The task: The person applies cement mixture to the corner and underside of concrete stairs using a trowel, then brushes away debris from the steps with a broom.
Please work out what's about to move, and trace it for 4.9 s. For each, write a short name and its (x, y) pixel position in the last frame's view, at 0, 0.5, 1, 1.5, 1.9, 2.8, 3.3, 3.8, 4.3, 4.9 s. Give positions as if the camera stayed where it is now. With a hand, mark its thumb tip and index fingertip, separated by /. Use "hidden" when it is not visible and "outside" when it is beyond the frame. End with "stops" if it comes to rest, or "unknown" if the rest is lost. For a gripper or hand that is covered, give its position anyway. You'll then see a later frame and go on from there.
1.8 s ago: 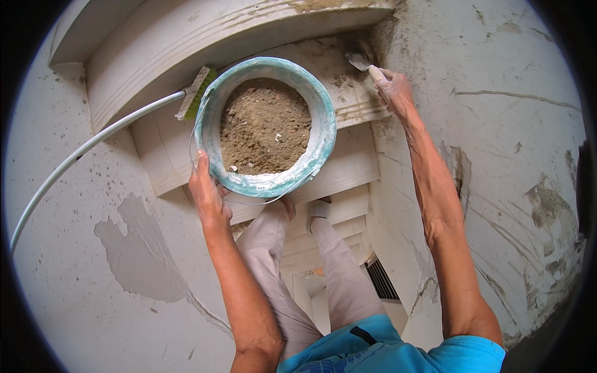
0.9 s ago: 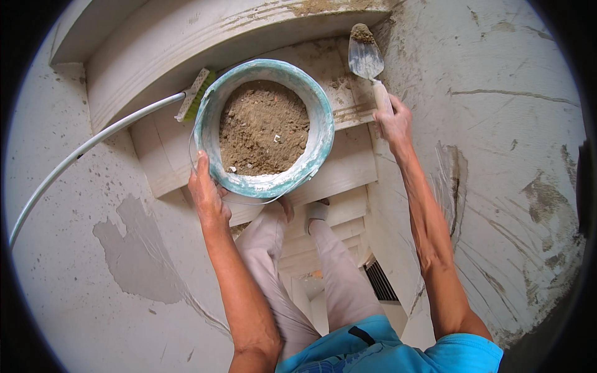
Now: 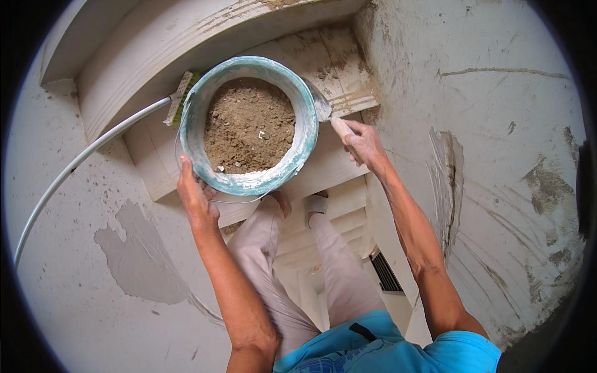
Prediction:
metal trowel with pale wooden handle: (329, 117) (359, 84) (362, 83) (363, 97) (337, 116) (313, 72) (347, 58) (348, 60) (352, 59) (362, 70)
right hand: (349, 139)/(343, 124) (371, 100)/(368, 93) (366, 100)/(369, 92) (380, 151)/(388, 118) (365, 175)/(369, 136) (333, 91)/(326, 82) (362, 68)/(357, 65) (359, 71)/(356, 69) (353, 69)/(352, 72) (370, 112)/(376, 91)

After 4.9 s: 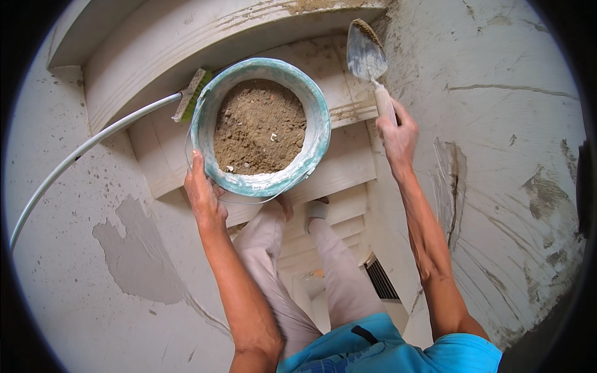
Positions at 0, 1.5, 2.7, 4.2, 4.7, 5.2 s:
metal trowel with pale wooden handle: (374, 79) (365, 69) (370, 121) (384, 119) (376, 115) (374, 105)
right hand: (380, 121)/(386, 101) (371, 80)/(370, 72) (383, 171)/(385, 137) (397, 175)/(405, 142) (387, 158)/(391, 128) (378, 130)/(380, 115)

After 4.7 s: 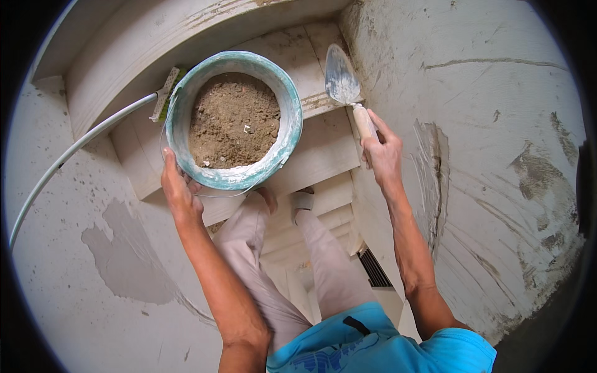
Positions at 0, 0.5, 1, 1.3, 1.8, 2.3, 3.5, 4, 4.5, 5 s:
metal trowel with pale wooden handle: (353, 101) (353, 91) (323, 109) (280, 60) (301, 12) outside (324, 0) (326, 10) outside outside
right hand: (366, 143)/(369, 113) (357, 116)/(360, 101) (361, 166)/(360, 126) (327, 109)/(317, 68) (335, 26)/(325, 9) (338, 16)/outside (359, 18)/(350, 4) (362, 23)/(354, 10) (374, 5)/outside (362, 17)/outside

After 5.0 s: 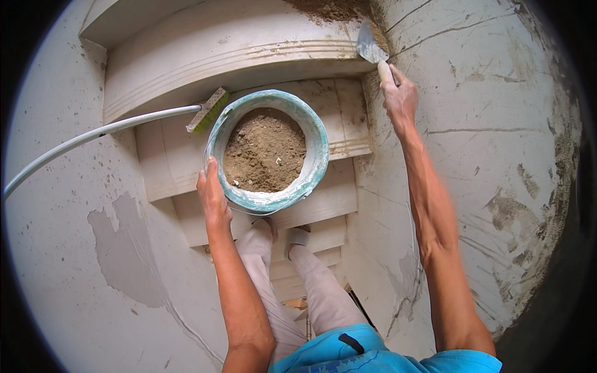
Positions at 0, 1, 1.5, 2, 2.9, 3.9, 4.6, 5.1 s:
metal trowel with pale wooden handle: (381, 60) (323, 57) (342, 34) (350, 21) (304, 154) (310, 168) (278, 187) (292, 186)
left hand: (211, 159)/(217, 162) (209, 159)/(216, 162) (209, 159)/(215, 164) (210, 159)/(217, 164) (221, 151)/(196, 142) (237, 155)/(233, 152) (117, 70)/(123, 73) outside
right hand: (385, 84)/(391, 67) (345, 85)/(340, 59) (356, 47)/(355, 35) (361, 31)/(365, 19) (336, 193)/(330, 158) (339, 208)/(338, 186) (305, 228)/(301, 205) (314, 237)/(313, 213)

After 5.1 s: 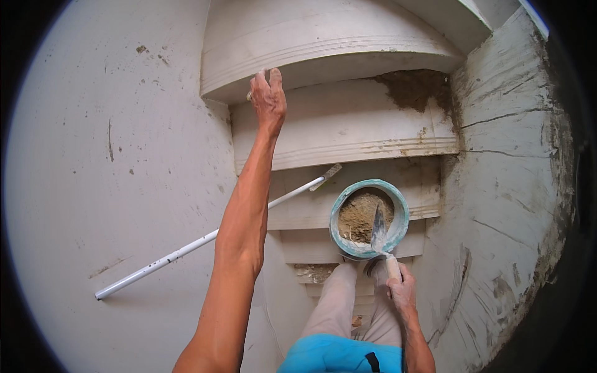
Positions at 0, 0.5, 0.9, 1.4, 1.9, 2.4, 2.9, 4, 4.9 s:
metal trowel with pale wooden handle: (383, 249) (398, 204) (372, 122) (437, 152) (457, 164) (454, 151) (451, 115) (450, 113) (426, 114)
left hand: (277, 71)/(267, 70) (281, 28)/(260, 33) (285, 29)/(261, 37) stops
right hand: (389, 281)/(391, 266) (409, 237)/(412, 225) (379, 150)/(385, 135) (424, 179)/(429, 174) (438, 183)/(453, 177) (433, 168)/(451, 160) (437, 130)/(451, 124) (436, 132)/(452, 122) (420, 144)/(430, 121)

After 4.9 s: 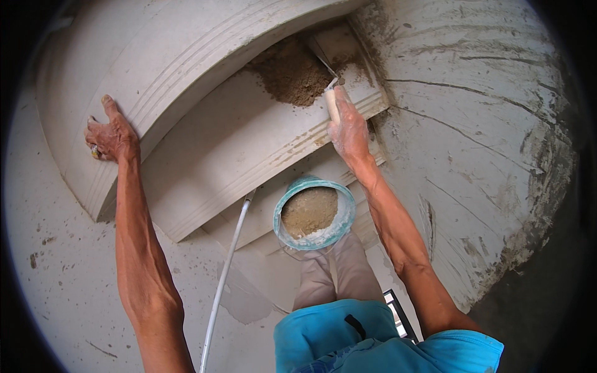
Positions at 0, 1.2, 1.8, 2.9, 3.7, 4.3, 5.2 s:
metal trowel with pale wooden handle: (329, 82) (378, 116) (380, 106) (372, 120) (350, 61) (334, 73) (347, 56)
right hand: (334, 123)/(338, 90) (361, 153)/(381, 127) (363, 141)/(379, 115) (364, 156)/(379, 129) (339, 85)/(351, 67) (340, 97)/(340, 77) (346, 76)/(348, 62)

